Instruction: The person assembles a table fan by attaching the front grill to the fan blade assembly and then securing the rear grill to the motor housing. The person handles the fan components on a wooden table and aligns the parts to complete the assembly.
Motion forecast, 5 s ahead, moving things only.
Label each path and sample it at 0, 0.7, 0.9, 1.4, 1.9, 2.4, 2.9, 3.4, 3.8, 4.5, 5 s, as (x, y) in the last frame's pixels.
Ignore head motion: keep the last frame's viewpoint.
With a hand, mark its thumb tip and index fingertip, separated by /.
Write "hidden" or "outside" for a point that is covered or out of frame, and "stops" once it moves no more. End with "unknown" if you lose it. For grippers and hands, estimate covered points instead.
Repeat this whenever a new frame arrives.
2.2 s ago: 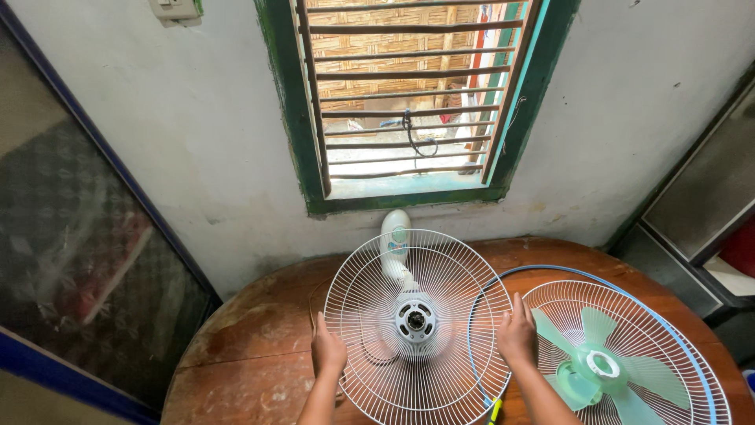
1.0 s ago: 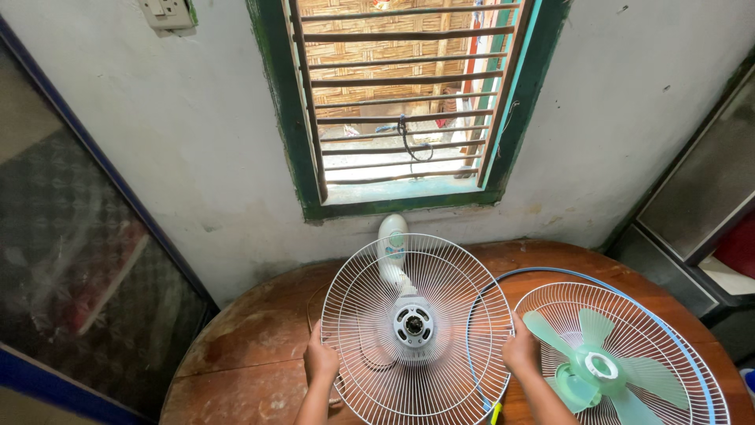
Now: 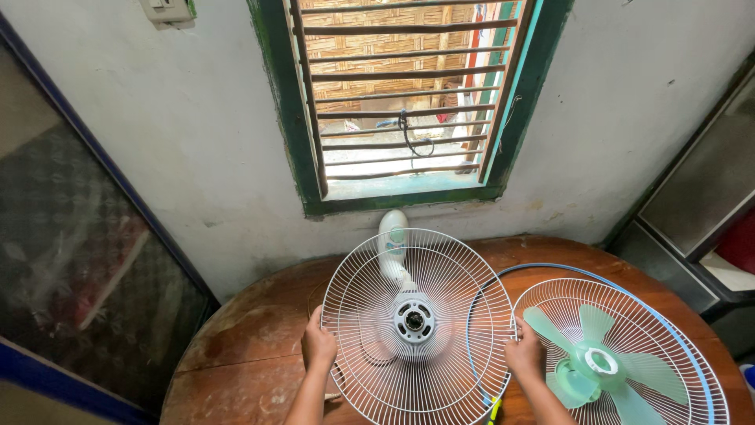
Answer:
left hand: (322, 327)/(320, 304) (330, 297)/(334, 277) (333, 302)/(332, 278) (331, 315)/(319, 287) (334, 366)/(316, 339) (328, 356)/(315, 329) (330, 358)/(317, 333) (326, 349)/(319, 325) (326, 343)/(320, 322) stops
right hand: (513, 341)/(515, 317) (506, 372)/(516, 358) (506, 375)/(516, 361) (506, 341)/(518, 322) (498, 324)/(506, 299) (513, 330)/(507, 310) (513, 340)/(519, 310) (509, 332)/(513, 317) stops

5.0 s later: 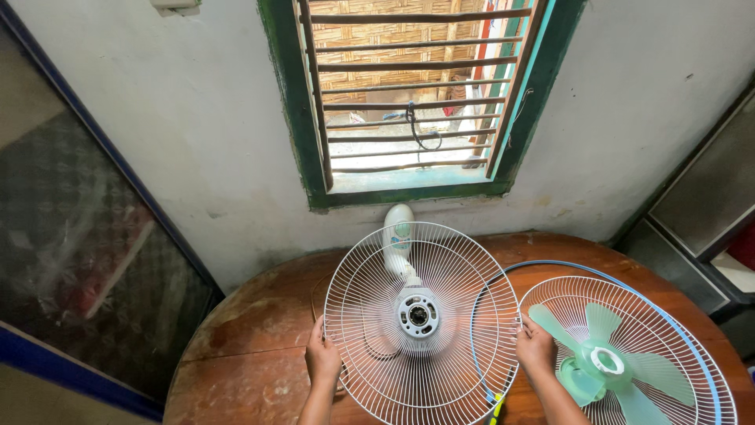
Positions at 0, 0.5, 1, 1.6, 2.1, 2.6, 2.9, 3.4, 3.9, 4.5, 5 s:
white wire rear fan grill with slotted hub: (419, 315) (420, 315) (420, 311) (420, 311) (427, 309) (428, 307) (428, 302) (440, 301) (470, 301) (513, 310) (557, 323)
left hand: (327, 339)/(322, 315) (326, 338)/(322, 314) (324, 332)/(322, 308) (322, 325)/(320, 302) (328, 318)/(329, 294) (327, 316)/(327, 292) (326, 313)/(326, 289) (338, 304)/(340, 282) (367, 298)/(370, 275) (413, 289)/(415, 270) (459, 289)/(463, 271)
right hand: (518, 328)/(519, 314) (521, 327)/(523, 315) (525, 320)/(527, 314) (527, 321)/(529, 314) (536, 323)/(539, 316) (539, 323)/(542, 316) (541, 322)/(542, 316) (555, 324)/(557, 316) (590, 333)/(590, 325) (642, 357)/(642, 352) (694, 384)/(691, 374)

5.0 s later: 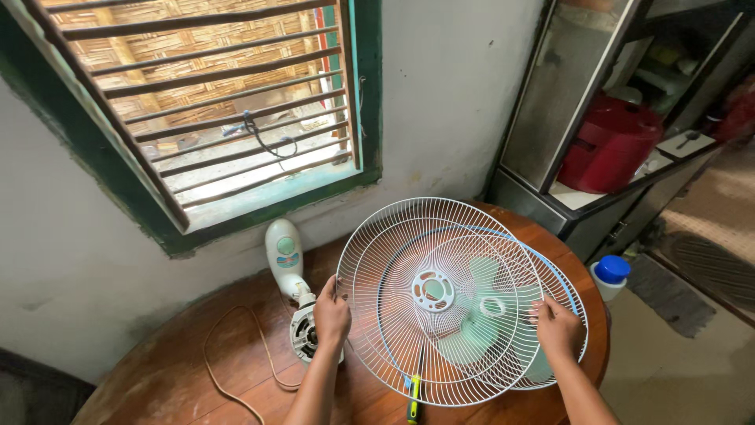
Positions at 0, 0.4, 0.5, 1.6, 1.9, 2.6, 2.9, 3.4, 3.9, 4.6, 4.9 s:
white wire rear fan grill with slotted hub: (433, 290) (459, 293) (463, 295) (476, 301) (475, 304) (474, 305) (475, 304) (474, 303) (476, 302) (471, 298) (471, 298)
left hand: (338, 292)/(338, 272) (368, 293)/(367, 271) (374, 289)/(373, 268) (391, 300)/(389, 277) (389, 304)/(388, 280) (393, 301)/(385, 281) (399, 295)/(385, 273) (400, 292)/(385, 276) (399, 282)/(387, 268) (408, 268)/(401, 259) (404, 267)/(399, 261)
right hand: (541, 302)/(540, 294) (567, 312)/(566, 305) (572, 315)/(568, 310) (577, 320)/(580, 315) (577, 322)/(577, 317) (574, 316)/(579, 311) (575, 316)/(578, 311) (577, 312)/(580, 307) (571, 299)/(577, 294) (522, 275)/(530, 270) (493, 269)/(500, 264)

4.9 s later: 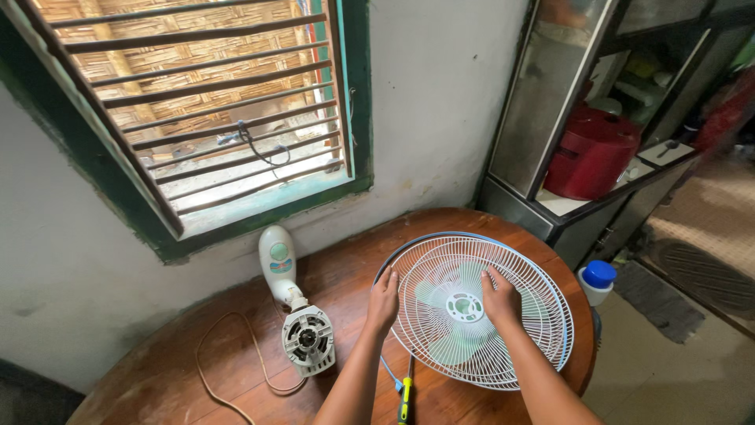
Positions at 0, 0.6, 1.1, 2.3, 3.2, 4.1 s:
left hand: (395, 272)/(391, 266) (367, 285)/(360, 278) (329, 302)/(322, 294) (300, 338)/(284, 323) (314, 344)/(292, 322) (311, 356)/(291, 323)
right hand: (482, 274)/(489, 268) (433, 269)/(440, 263) (385, 277)/(391, 271) (328, 330)/(323, 305) (320, 345)/(309, 310) (316, 355)/(311, 312)

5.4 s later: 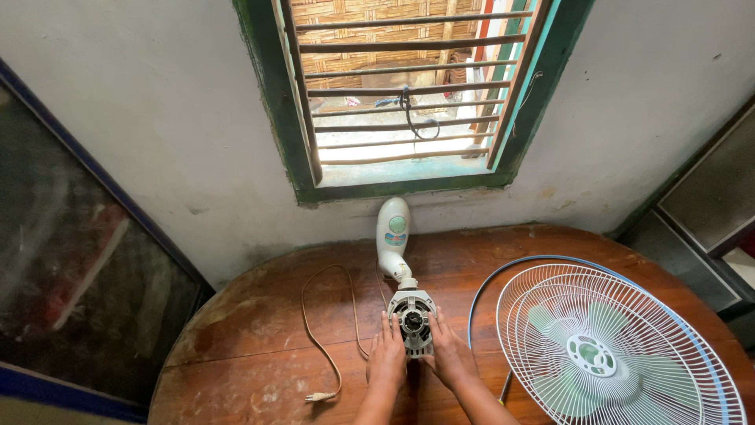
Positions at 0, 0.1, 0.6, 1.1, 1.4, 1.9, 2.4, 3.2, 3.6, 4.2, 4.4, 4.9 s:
left hand: (398, 357)/(391, 313) (405, 358)/(391, 313) (396, 346)/(396, 316) (398, 347)/(397, 317) (396, 347)/(395, 322) (398, 352)/(403, 337) (399, 350)/(402, 332) (399, 362)/(390, 315) (400, 357)/(392, 314) (400, 356)/(400, 305) stops
right hand: (423, 359)/(432, 310) (423, 360)/(431, 309) (422, 359)/(426, 311) (423, 359)/(426, 312) (423, 364)/(428, 328) (427, 363)/(425, 331) (427, 359)/(427, 331) (426, 360)/(430, 312) (427, 358)/(430, 313) (427, 363)/(429, 298) stops

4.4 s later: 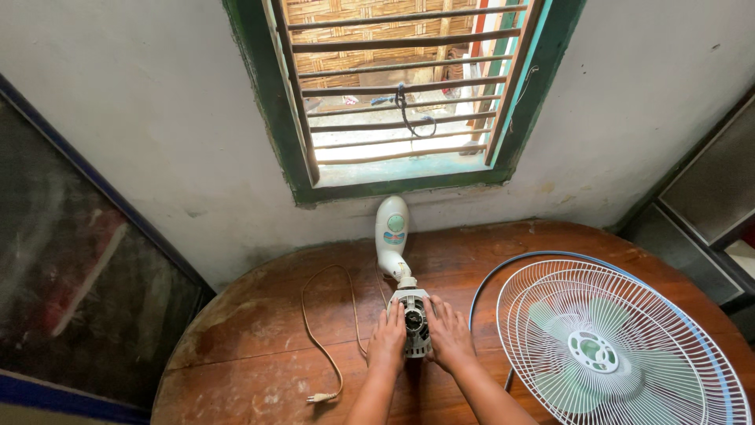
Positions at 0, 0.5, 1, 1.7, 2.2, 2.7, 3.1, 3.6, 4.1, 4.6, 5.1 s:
left hand: (393, 343)/(398, 302) (395, 345)/(397, 300) (400, 326)/(406, 285) (397, 337)/(401, 293) (406, 350)/(399, 296) (405, 336)/(393, 312) (394, 334)/(389, 318) (402, 341)/(392, 336) (402, 342)/(388, 340) (407, 344)/(380, 307) (407, 349)/(389, 309)
right hand: (429, 359)/(427, 295) (422, 356)/(425, 293) (420, 351)/(414, 291) (420, 344)/(421, 280) (421, 349)/(422, 285) (419, 340)/(432, 301) (421, 341)/(429, 305) (425, 339)/(428, 321) (424, 342)/(427, 325) (418, 344)/(431, 308) (420, 350)/(424, 312)

